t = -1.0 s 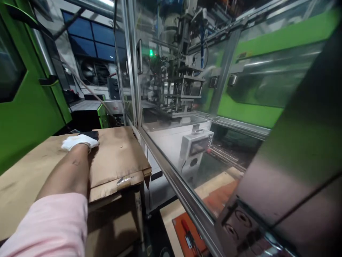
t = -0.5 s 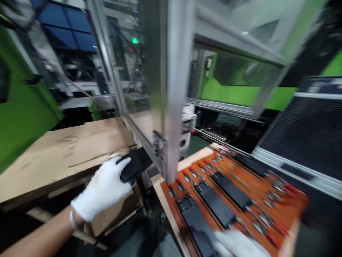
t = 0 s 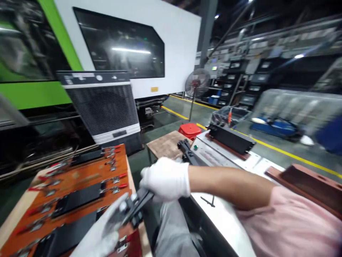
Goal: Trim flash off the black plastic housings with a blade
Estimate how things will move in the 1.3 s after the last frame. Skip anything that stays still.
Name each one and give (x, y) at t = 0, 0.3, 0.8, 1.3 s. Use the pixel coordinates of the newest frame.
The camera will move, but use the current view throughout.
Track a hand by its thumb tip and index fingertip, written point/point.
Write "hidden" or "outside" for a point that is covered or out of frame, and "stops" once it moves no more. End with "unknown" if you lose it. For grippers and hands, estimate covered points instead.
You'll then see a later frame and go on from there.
black plastic housing: (137, 206) (285, 141) outside (333, 191)
left hand: (122, 229)/(127, 198) (156, 186)/(158, 178) (165, 185)/(167, 179) (167, 188)/(168, 182)
right hand: (151, 198)/(151, 191) (266, 138)/(267, 130) outside (327, 179)/(323, 176)

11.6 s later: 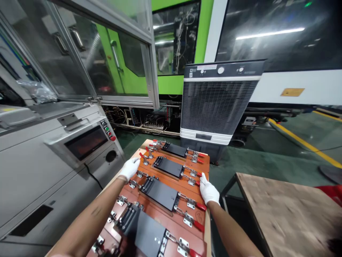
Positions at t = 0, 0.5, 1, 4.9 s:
black plastic housing: (159, 192) (159, 192) (159, 192) outside
right hand: (201, 178)/(202, 174) (202, 180)/(204, 175) (201, 179)/(204, 175) outside

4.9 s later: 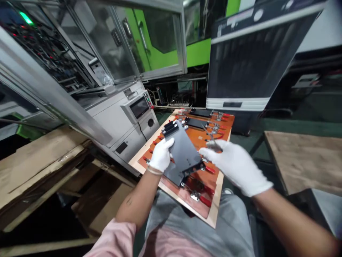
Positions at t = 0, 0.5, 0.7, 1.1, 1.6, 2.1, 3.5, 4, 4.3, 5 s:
black plastic housing: (183, 150) (151, 178) (145, 186) (133, 203) (130, 217) (132, 223) (131, 207) (128, 218) (132, 221) (131, 215)
thin trimming blade: (214, 145) (164, 180) (156, 188) (138, 203) (120, 219) (115, 183) hidden (112, 235) (113, 223) (117, 194)
right hand: (199, 154)/(204, 154) (152, 194)/(151, 194) unknown

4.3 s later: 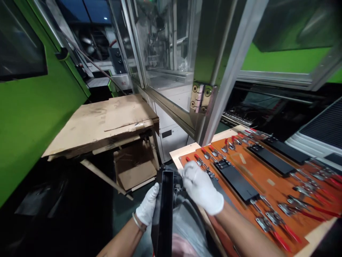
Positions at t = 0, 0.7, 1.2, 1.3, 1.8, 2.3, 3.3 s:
black plastic housing: (164, 212) (167, 205) (174, 200) (175, 199) (171, 191) (169, 204) (173, 184)
thin trimming blade: (167, 217) (179, 191) (196, 168) (193, 174) (179, 209) (189, 166) (184, 196)
left hand: (159, 183)/(166, 187) (167, 178)/(174, 191) (174, 181)/(183, 192) (175, 180)/(185, 191) (167, 166)/(175, 173) (168, 173)/(176, 178) (167, 162)/(175, 165)
right hand: (186, 177)/(182, 182) (193, 195)/(185, 200) (204, 171)/(203, 176) (200, 174)/(200, 181) (189, 207)/(186, 216) (194, 168)/(194, 176) (193, 202)/(187, 206)

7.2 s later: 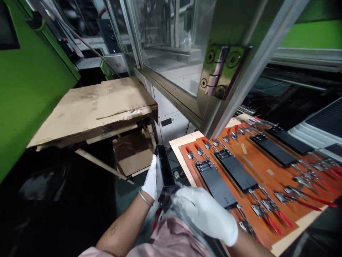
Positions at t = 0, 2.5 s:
black plastic housing: (165, 176) (160, 165)
thin trimming blade: (171, 187) (185, 187)
left hand: (158, 157)/(166, 166) (145, 152)/(158, 151)
right hand: (184, 190)/(180, 201) (198, 195)/(190, 196)

